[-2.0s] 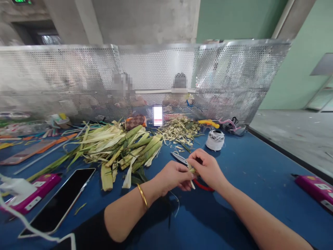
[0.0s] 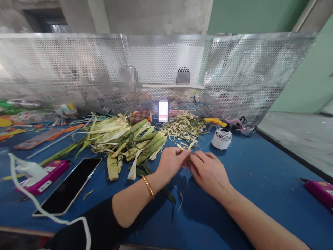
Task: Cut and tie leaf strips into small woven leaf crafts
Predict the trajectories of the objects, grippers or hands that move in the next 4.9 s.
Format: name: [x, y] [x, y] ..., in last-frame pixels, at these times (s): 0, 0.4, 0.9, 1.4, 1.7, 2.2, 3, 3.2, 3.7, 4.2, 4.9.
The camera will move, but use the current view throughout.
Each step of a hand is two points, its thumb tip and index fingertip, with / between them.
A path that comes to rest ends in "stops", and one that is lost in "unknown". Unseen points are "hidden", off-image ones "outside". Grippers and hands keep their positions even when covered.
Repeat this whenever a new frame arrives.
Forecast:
small star-shaped woven leaf craft: [187, 151] [186, 152] [196, 167] [191, 155] [189, 149] [187, 151] [191, 156] [195, 163] [195, 167] [191, 160] [189, 148]
left hand: [191, 150]/[189, 160] [194, 151]/[188, 159] [206, 164]/[199, 174] [198, 152]/[195, 161] [197, 154]/[194, 155] [194, 153]/[191, 152] [198, 155]/[194, 161] [203, 164]/[197, 169] [202, 169]/[195, 176] [196, 154]/[192, 164] [196, 153]/[194, 152]
right hand: [191, 160]/[189, 162] [195, 160]/[194, 167] [193, 157]/[195, 161] [198, 154]/[197, 159] [188, 161]/[191, 171] [191, 162]/[195, 172] [196, 158]/[198, 168] [197, 152]/[196, 157] [192, 155]/[196, 161] [197, 151]/[198, 158] [192, 158]/[195, 168]

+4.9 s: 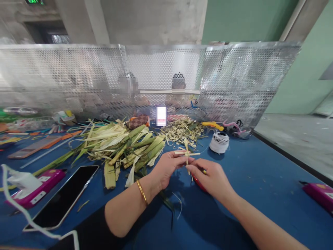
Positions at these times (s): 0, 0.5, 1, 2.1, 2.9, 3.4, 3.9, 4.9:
small star-shaped woven leaf craft: [187, 153] [184, 155] [188, 157] [187, 168] [183, 153] [185, 154] [186, 158] [180, 161]
left hand: [193, 159]/[192, 158] [192, 159]/[189, 156] [191, 156]/[191, 162] [198, 168]/[194, 179] [185, 151]/[188, 158] [186, 156]/[188, 158] [186, 154]/[190, 160] [182, 166]/[181, 170]
right hand: [190, 164]/[193, 173] [193, 160]/[198, 169] [190, 163]/[193, 173] [185, 162]/[186, 165] [187, 156]/[186, 164] [186, 162]/[187, 170] [191, 165]/[184, 167] [192, 126]/[190, 128]

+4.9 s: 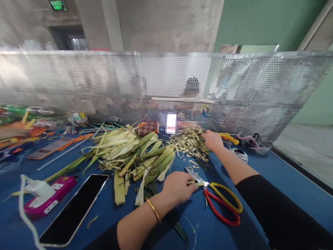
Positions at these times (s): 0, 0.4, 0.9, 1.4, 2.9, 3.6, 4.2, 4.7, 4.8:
long pale leaf strip: hidden hidden hidden hidden [186, 160] [186, 173] [189, 163] [197, 165] [200, 168]
dark green leaf strip: [202, 137] [203, 135] [217, 119] [206, 139] outside stops
left hand: [197, 187]/[195, 190] [199, 191]/[194, 192] [198, 191]/[195, 192] [198, 195]/[196, 195] [191, 164]/[185, 172] [179, 158]/[177, 163] [163, 156]/[164, 155] [181, 175]/[188, 158] [190, 175]/[201, 161]
right hand: [206, 138]/[203, 139] [206, 134]/[205, 137] [213, 120]/[211, 124] [210, 129]/[210, 131] [198, 179]/[191, 178] [198, 186]/[199, 195] [214, 168]/[213, 177] [218, 167]/[216, 173] [215, 170]/[213, 175]

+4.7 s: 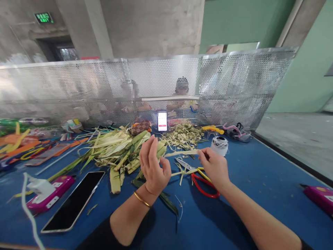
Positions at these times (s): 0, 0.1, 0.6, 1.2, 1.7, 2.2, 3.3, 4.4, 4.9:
scissors with red and yellow handles: [199, 176] [199, 176] [199, 176] [196, 174] [203, 159] [197, 162] [197, 162] [200, 168] [200, 168]
long pale leaf strip: [182, 153] [183, 154] [184, 165] [175, 155] [175, 149] [172, 148] [175, 149] [182, 156] [183, 150]
left hand: [162, 157]/[163, 139] [170, 157]/[176, 143] [186, 166]/[182, 171] [180, 153]/[174, 160] [178, 147]/[175, 152] [175, 146]/[172, 152] [178, 147]/[176, 151] [182, 154]/[180, 157] [172, 149]/[170, 152]
right hand: [198, 151]/[198, 157] [195, 154]/[196, 159] [187, 159]/[191, 169] [208, 181]/[200, 170] [200, 162]/[199, 154] [193, 170]/[193, 158] [194, 164]/[193, 159] [187, 153]/[190, 158] [198, 147]/[199, 153]

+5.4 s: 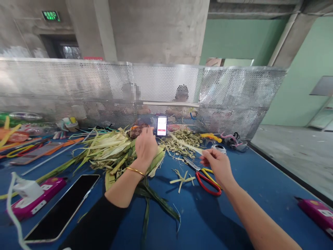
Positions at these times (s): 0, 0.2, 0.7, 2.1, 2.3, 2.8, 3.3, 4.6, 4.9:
long pale leaf strip: [186, 145] [188, 138] [175, 147] [180, 149] [186, 144] [181, 144] [177, 154] [171, 153] [171, 153]
left hand: [156, 137]/[158, 134] [179, 143]/[176, 147] [184, 160]/[182, 164] [186, 167]/[182, 169] [183, 167]/[182, 167] [184, 168]/[181, 167] [189, 170]/[184, 170] [185, 166]/[182, 168] [185, 166]/[182, 169]
right hand: [202, 150]/[203, 154] [198, 152]/[199, 155] [184, 164]/[185, 170] [185, 168]/[183, 171] [185, 167]/[185, 170] [185, 166]/[186, 169] [186, 167]/[189, 168] [186, 168]/[183, 170] [187, 167]/[184, 170]

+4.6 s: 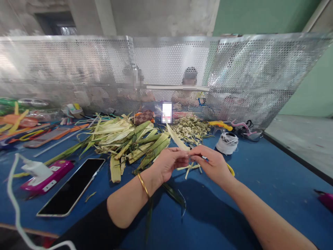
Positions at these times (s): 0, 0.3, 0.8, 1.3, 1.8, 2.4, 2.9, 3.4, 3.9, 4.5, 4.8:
long pale leaf strip: [176, 140] [176, 139] [183, 133] [187, 132] [184, 132] [192, 130] [186, 132] [187, 131] [184, 132] [187, 132] [183, 133]
left hand: [191, 154]/[188, 156] [192, 154]/[188, 156] [192, 155]/[192, 160] [195, 157]/[193, 161] [190, 154]/[189, 158] [189, 154]/[192, 157] [194, 155]/[193, 160] [189, 152]/[190, 155] [189, 153]/[189, 156] [194, 154]/[193, 160] [191, 152]/[189, 159]

